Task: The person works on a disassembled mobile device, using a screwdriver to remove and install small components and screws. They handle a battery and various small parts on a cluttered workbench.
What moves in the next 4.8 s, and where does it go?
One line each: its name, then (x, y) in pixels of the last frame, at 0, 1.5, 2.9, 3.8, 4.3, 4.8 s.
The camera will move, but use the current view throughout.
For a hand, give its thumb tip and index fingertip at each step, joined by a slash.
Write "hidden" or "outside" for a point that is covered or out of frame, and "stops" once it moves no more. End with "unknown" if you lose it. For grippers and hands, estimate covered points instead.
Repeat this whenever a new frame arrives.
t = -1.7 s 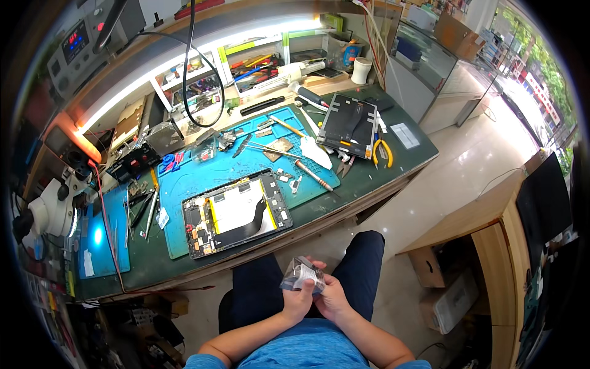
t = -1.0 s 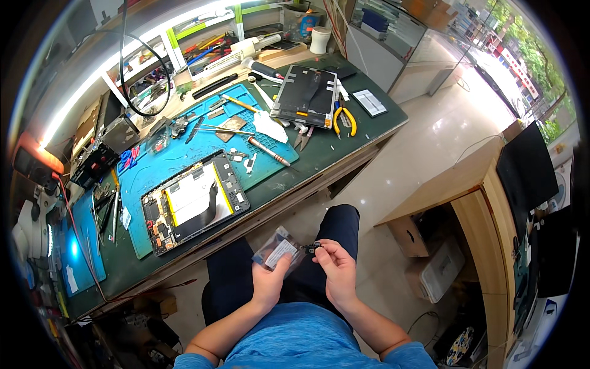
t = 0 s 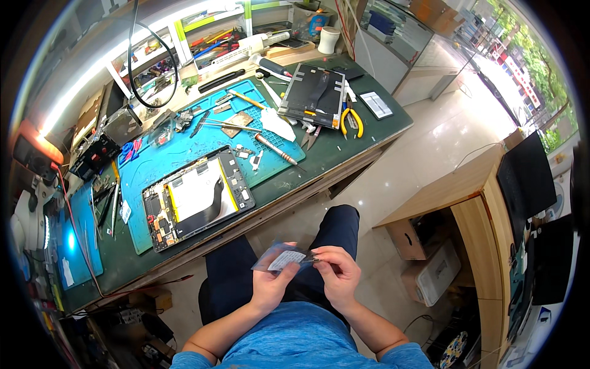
anti-static bag with white label: (281, 258) (367, 102) stops
small charging port circuit board: (312, 259) (251, 213) (242, 178) (243, 190) stops
left hand: (295, 265)/(292, 243) (239, 226)/(234, 212) (224, 180)/(223, 166) (224, 203)/(231, 186) stops
right hand: (314, 263)/(314, 257) (268, 217)/(259, 201) (254, 189)/(250, 177) (249, 210)/(245, 194) (255, 211)/(254, 195) (264, 211)/(260, 197)

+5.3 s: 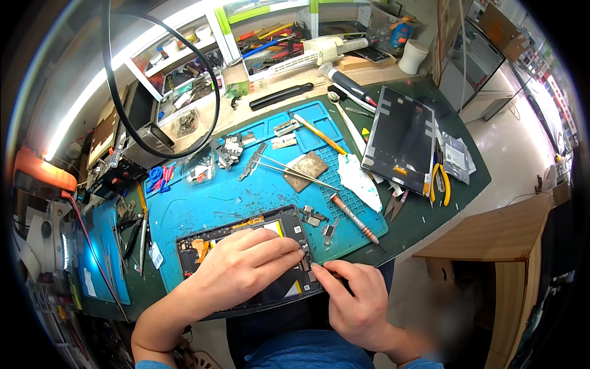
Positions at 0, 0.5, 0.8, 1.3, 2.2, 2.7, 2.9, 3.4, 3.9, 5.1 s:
left hand: (278, 271)/(297, 252) (272, 273)/(295, 259) (262, 279)/(282, 271) (262, 282)/(267, 283) (259, 286)/(270, 282) (285, 290)/(284, 260) (298, 277)/(296, 225) (297, 266)/(295, 214) (299, 265)/(299, 214) (286, 264)/(295, 218)
right hand: (333, 286)/(317, 267) (332, 279)/(314, 257) (329, 289)/(301, 272) (324, 283)/(304, 258) (328, 278)/(310, 252) (328, 279)/(311, 251) (328, 276)/(311, 252) (324, 277)/(310, 249) (325, 274)/(311, 250) (329, 269)/(313, 248)

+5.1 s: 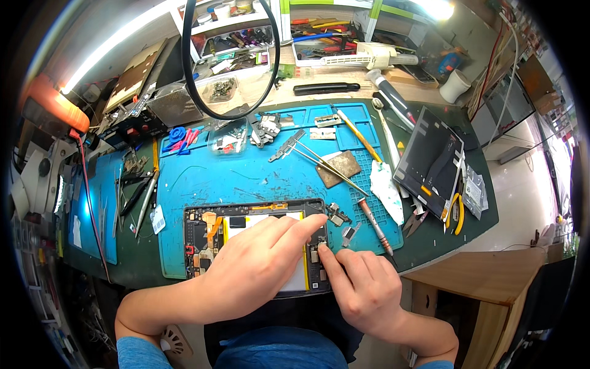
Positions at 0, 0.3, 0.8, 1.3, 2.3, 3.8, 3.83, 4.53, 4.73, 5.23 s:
left hand: (296, 257)/(321, 213) (307, 269)/(323, 223) (273, 284)/(305, 249) (299, 262)/(323, 213) (307, 264)/(332, 204) (311, 266)/(322, 192) (311, 266)/(322, 192) (309, 266)/(324, 196) (310, 265)/(326, 197) (309, 265)/(331, 202)
right hand: (337, 271)/(328, 247) (336, 271)/(327, 246) (334, 270)/(326, 245) (336, 270)/(327, 245) (336, 272)/(326, 246) (354, 274)/(339, 254) (354, 274)/(339, 254) (354, 275)/(337, 254) stops

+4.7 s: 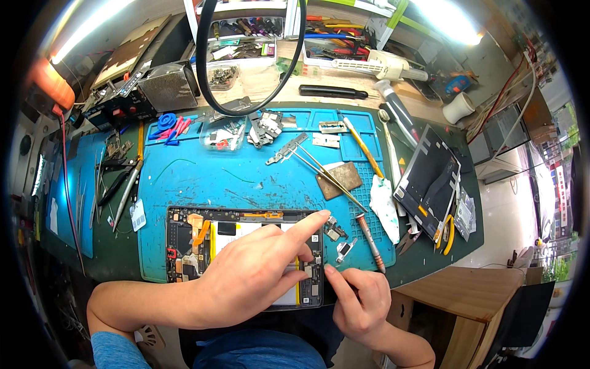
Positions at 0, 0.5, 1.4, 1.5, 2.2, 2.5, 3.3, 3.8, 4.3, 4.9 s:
left hand: (300, 277)/(326, 210) (299, 277)/(331, 216) (303, 276)/(335, 215) (301, 276)/(333, 215) (297, 279)/(326, 214) (298, 277)/(327, 215) (298, 277)/(332, 226) (302, 277)/(336, 219) (302, 276)/(334, 216) (303, 279)/(328, 216)

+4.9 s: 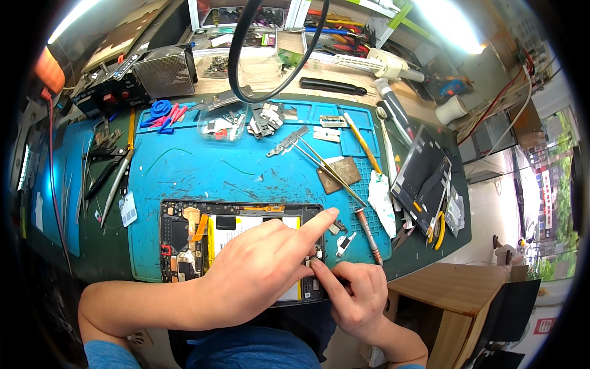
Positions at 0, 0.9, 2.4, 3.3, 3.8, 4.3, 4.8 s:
small charging port circuit board: (313, 263) hidden (320, 253) (332, 245) (324, 250) (317, 254) (296, 236)
wide black ribbon cable: hidden hidden (259, 291) (275, 290) (277, 292) (263, 290) (262, 287)
left hand: (302, 274)/(331, 210) (281, 282)/(328, 238) (304, 254)/(328, 184) (309, 252)/(309, 242) (313, 257)/(315, 237) (306, 260)/(312, 241) (299, 249)/(306, 223)
right hand: (328, 283)/(315, 263) (320, 284)/(315, 262) (328, 263)/(327, 246) (341, 251)/(343, 232) (351, 255)/(357, 248) (317, 270)/(323, 263) (343, 234)/(348, 214)

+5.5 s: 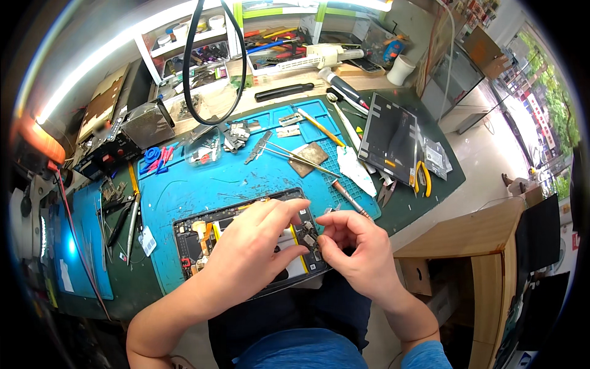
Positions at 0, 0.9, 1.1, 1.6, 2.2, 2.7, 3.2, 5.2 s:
wide black ribbon cable: (277, 276) hidden hidden (280, 274) (281, 270) (264, 277) stops
left hand: (296, 247)/(307, 206) (301, 250)/(311, 205) (300, 251)/(309, 205) (299, 251)/(308, 202) (286, 235)/(304, 200) (275, 238)/(289, 188) (279, 248)/(268, 175) (279, 247)/(266, 170)
right hand: (320, 242)/(317, 225) (320, 259)/(316, 240) (321, 261)/(318, 240) (328, 268)/(313, 245) (329, 264)/(320, 238) (312, 250)/(310, 226) (311, 248)/(313, 221) (309, 230)/(311, 223)

